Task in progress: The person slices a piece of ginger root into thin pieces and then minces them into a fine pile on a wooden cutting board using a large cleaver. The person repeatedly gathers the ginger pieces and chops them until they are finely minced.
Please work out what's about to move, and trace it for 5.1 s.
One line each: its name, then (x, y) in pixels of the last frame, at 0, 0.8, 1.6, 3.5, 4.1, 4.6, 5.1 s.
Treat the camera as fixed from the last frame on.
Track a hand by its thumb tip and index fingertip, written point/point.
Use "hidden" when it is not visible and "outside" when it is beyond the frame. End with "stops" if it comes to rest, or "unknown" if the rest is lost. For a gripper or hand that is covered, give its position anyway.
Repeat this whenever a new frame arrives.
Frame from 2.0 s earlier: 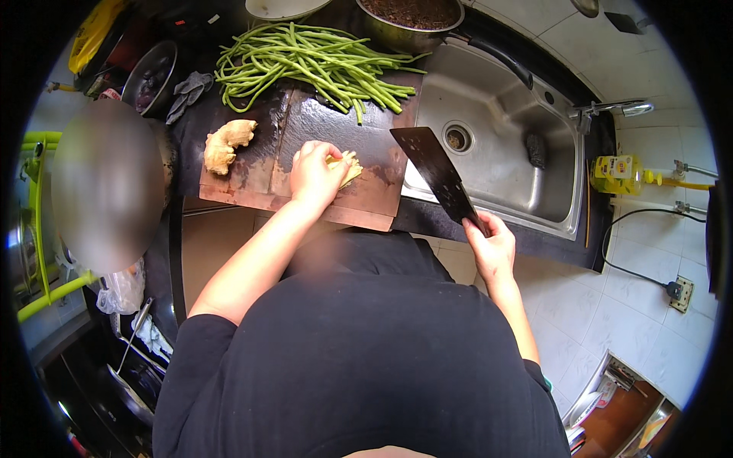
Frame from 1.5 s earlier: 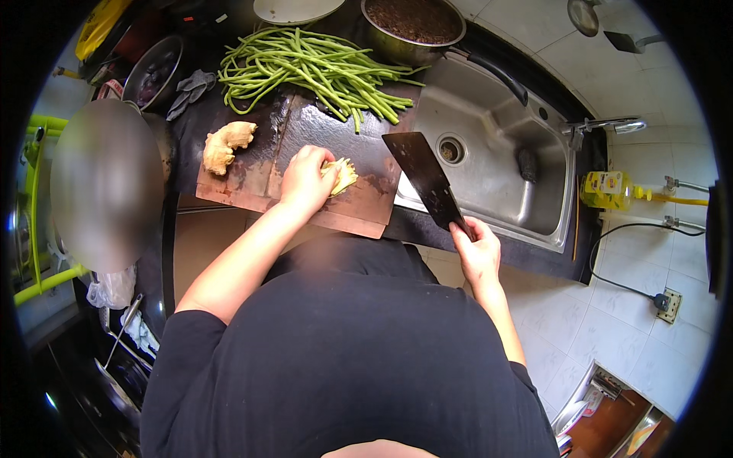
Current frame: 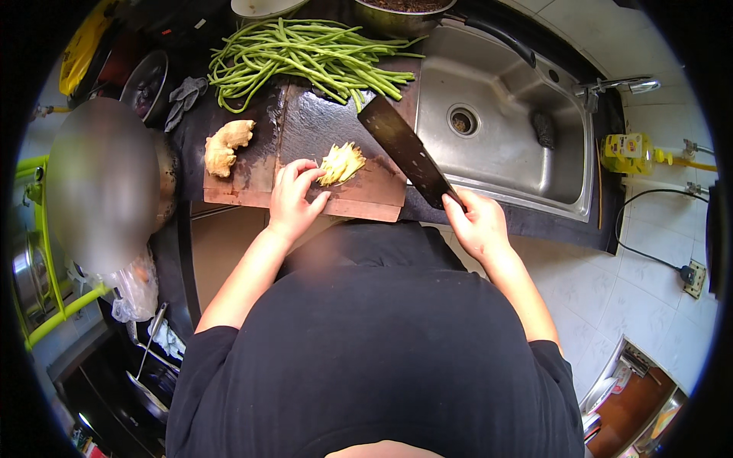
large dark cleaver: (407, 151) (365, 158) (359, 158) (364, 153) (358, 154) (356, 149) (349, 144)
pile of cut ginger: (340, 165) (357, 155) hidden (354, 156) (354, 159) (355, 160) (355, 168)
left hand: (325, 194)/(321, 171) (353, 169)/(356, 160) (351, 174)/(354, 161) (348, 172)/(347, 160) (349, 172)/(347, 160) (350, 170)/(348, 159) (359, 175)/(350, 159)
right hand: (445, 199)/(443, 188) (413, 200)/(413, 183) (407, 200)/(415, 194) (406, 197)/(412, 188) (405, 196)/(412, 190) (399, 193)/(409, 188) (388, 186)/(401, 188)

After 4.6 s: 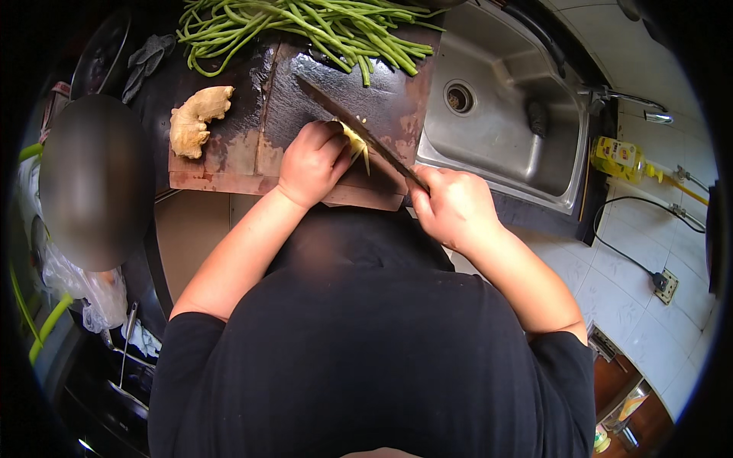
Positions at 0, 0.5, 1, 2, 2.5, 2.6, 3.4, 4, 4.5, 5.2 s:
large dark cleaver: (361, 129) (352, 122) (352, 118) (353, 121) (354, 138) (348, 133) (354, 121) (347, 125) (330, 132) (343, 123)
pile of cut ginger: (355, 140) (354, 149) (348, 149) (350, 144) (352, 139) (353, 138) (346, 144) (343, 146) (346, 133) (338, 149)
left hand: (347, 151)/(347, 138) (357, 157)/(349, 139) (349, 158)/(342, 136) (342, 155)/(346, 145) (342, 156)/(344, 143) (342, 156)/(344, 143) (339, 154)/(341, 144) (334, 157)/(335, 148) (331, 161)/(331, 149) (331, 161)/(330, 152)
right hand: (410, 187)/(418, 179) (396, 176)/(407, 177) (394, 172)/(408, 176) (398, 175)/(404, 169) (409, 194)/(413, 185) (404, 191)/(409, 183) (401, 183)/(405, 179) (393, 184)/(400, 180) stops

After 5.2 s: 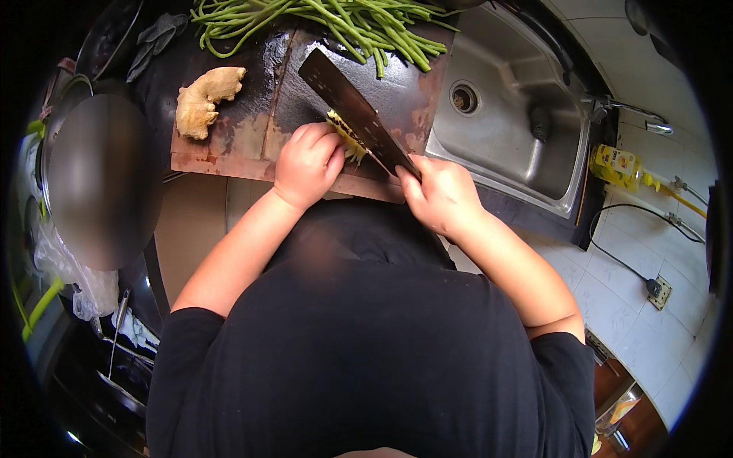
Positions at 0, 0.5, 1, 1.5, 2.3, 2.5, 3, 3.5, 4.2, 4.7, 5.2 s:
large dark cleaver: (356, 111) (346, 123) (338, 132) (339, 140) (346, 126) (338, 140) (335, 135) (340, 127) (355, 118) (371, 109) (359, 116)
pile of cut ginger: (348, 137) (358, 122) (353, 123) (350, 127) stops
left hand: (340, 148)/(340, 139) (338, 151)/(340, 143) (335, 154)/(336, 144) (332, 158)/(334, 150) (326, 162)/(326, 156) (325, 163)/(325, 157) (324, 167)/(325, 159) (315, 158)/(315, 156) (302, 132)/(300, 127) (322, 126)/(318, 118) (286, 127)/(284, 127)
right hand: (399, 175)/(404, 171) (394, 181)/(401, 179) (390, 190)/(401, 188) (391, 194)/(402, 193) (390, 187)/(398, 186) (392, 194)/(401, 191) (385, 194)/(392, 188) (385, 188)/(395, 186) (402, 174)/(415, 173) (414, 166)/(424, 164) (409, 172)/(418, 170)

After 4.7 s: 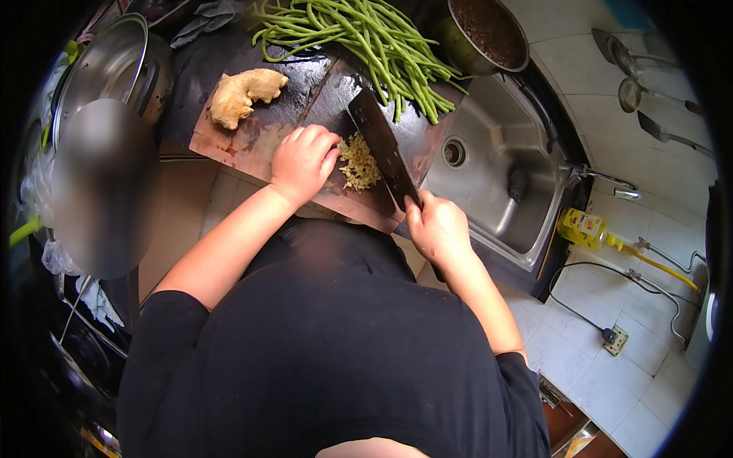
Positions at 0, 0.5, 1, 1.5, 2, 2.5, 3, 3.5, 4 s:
large dark cleaver: (383, 147) (372, 150) (354, 162) (388, 138) (366, 145) (358, 153) (351, 157) (363, 155) (374, 146)
left hand: (336, 151)/(336, 143) (306, 143)/(304, 142) (292, 138)/(289, 138) (296, 140)/(291, 140) (295, 140)/(290, 141) (287, 129)/(286, 125) (311, 95)/(328, 82) (332, 89)/(348, 83) (351, 85)/(364, 81)
right hand: (409, 202)/(416, 203) (403, 207)/(410, 207) (389, 214)/(398, 212) (411, 200)/(416, 198) (399, 206)/(406, 205) (394, 211)/(402, 210) (385, 207)/(394, 207) (390, 199)/(400, 201) (398, 195)/(408, 198)

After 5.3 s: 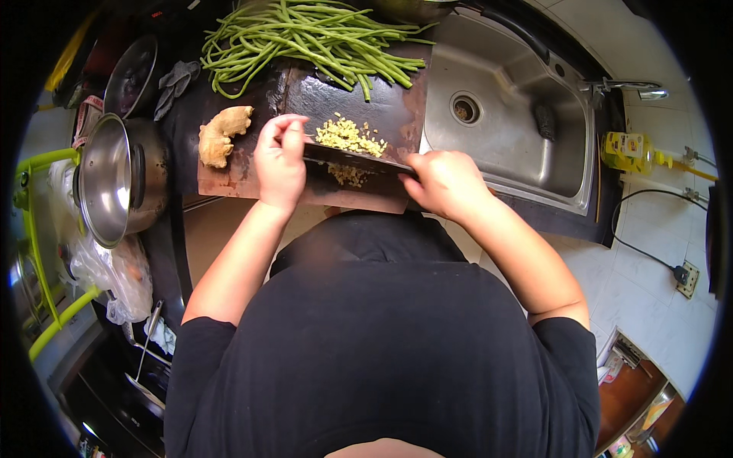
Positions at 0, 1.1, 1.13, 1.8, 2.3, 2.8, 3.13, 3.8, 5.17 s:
large dark cleaver: (353, 158) (354, 142) (353, 142) (351, 141) (351, 141) (348, 149) (345, 151) (351, 152) (346, 156)
left hand: (294, 120)/(300, 117) (273, 152)/(273, 148) stops

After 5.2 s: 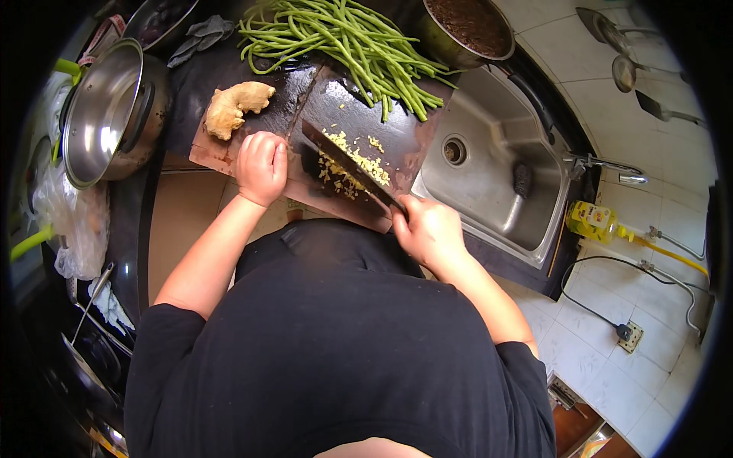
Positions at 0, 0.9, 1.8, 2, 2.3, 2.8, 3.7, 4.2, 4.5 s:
large dark cleaver: (349, 166) (358, 162) (380, 149) (396, 144) (372, 153) (354, 150) (355, 152) (353, 151) (348, 156)
left hand: (282, 144)/(280, 145) (285, 145)/(284, 146) (314, 118)/(324, 105) (323, 130)/(343, 119) (305, 146)/(312, 138) (283, 137)/(281, 134) (271, 133)/(273, 125) stops
right hand: (396, 212)/(401, 204) (401, 210)/(407, 202) (415, 204)/(419, 203) (423, 199)/(429, 195) (410, 207)/(416, 198) (395, 206)/(401, 198) (397, 203)/(402, 195) (394, 203)/(400, 197) (391, 208)/(397, 202)

